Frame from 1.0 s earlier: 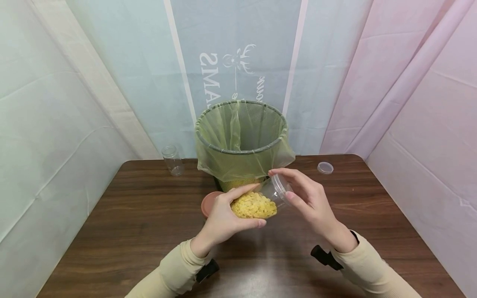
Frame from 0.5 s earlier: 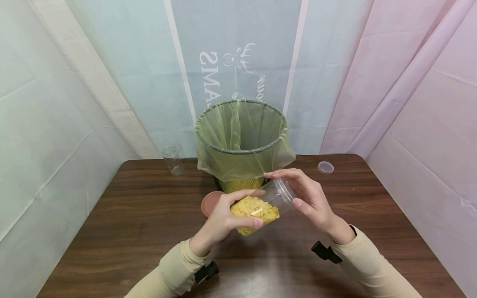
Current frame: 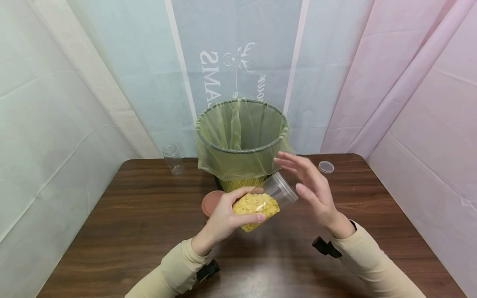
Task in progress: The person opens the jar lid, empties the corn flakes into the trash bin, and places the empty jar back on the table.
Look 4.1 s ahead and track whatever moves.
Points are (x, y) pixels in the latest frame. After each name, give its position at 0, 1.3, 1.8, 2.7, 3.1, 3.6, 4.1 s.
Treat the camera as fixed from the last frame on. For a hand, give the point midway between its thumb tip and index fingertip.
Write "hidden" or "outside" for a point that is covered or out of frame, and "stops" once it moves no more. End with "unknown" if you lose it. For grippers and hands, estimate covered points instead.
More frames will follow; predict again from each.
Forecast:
right hand: (294, 170) (281, 181) (286, 187) (291, 170) (278, 177) (279, 179) (281, 182)

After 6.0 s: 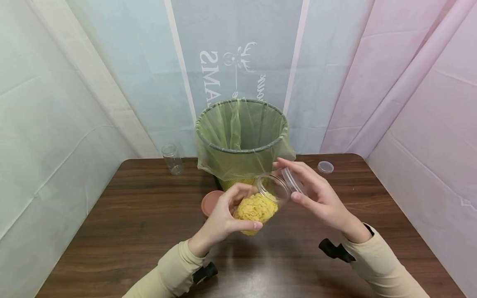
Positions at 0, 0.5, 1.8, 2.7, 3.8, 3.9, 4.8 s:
clear plastic corn flakes jar: (261, 204) (252, 199) (220, 192) (207, 191) (190, 189) stops
clear plastic jar lid: (293, 183) (301, 181) (318, 177) (322, 177) (327, 178) stops
left hand: (262, 209) (254, 207) (223, 201) (210, 198) (193, 197) stops
right hand: (289, 177) (296, 177) (313, 174) (318, 173) (325, 176) (326, 176) (330, 175)

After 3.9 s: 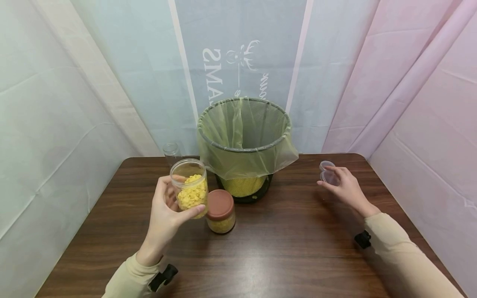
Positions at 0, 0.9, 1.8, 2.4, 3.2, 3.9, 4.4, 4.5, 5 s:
clear plastic corn flakes jar: (191, 188) (191, 190) (188, 190) (188, 190) (188, 190) (189, 187) (188, 178) (189, 175) (192, 163)
left hand: (193, 196) (194, 197) (192, 197) (191, 197) (192, 197) (193, 194) (193, 183) (193, 180) (195, 166)
right hand: (328, 176) (333, 175) (336, 176) (336, 175) (334, 176) (336, 174) (340, 165) (340, 164) (332, 158)

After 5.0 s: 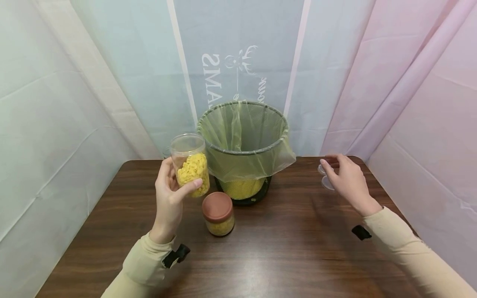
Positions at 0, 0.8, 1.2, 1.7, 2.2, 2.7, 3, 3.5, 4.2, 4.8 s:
clear plastic corn flakes jar: (191, 165) (196, 148) (198, 140) (200, 134) (203, 126) (206, 123) (210, 122) (214, 123) stops
left hand: (194, 168) (200, 148) (202, 139) (202, 132) (202, 129) (202, 125) (204, 119) stops
right hand: (329, 160) (306, 142) (292, 135) (287, 134) stops

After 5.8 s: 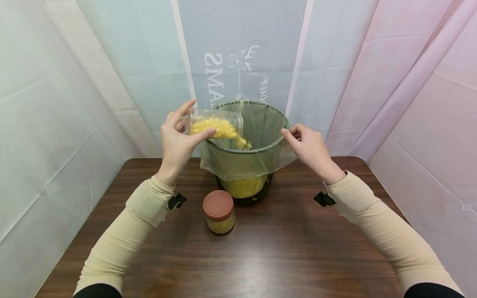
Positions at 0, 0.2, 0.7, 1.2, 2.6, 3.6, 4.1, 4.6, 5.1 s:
left hand: (207, 114) (207, 114) (206, 112) (206, 111) (207, 114) (211, 111) (213, 110) (221, 113) (221, 107)

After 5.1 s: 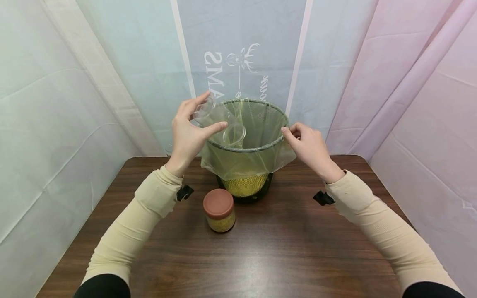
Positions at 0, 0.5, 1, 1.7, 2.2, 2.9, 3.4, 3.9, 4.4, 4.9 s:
clear plastic corn flakes jar: (220, 122) (224, 118) (223, 115) (221, 116) (216, 117) (218, 114) (218, 114) (211, 118) (213, 115) (211, 113)
left hand: (220, 106) (219, 101) (213, 98) (211, 100) (212, 103) (208, 100) (207, 99) (209, 105) (201, 108) (200, 117)

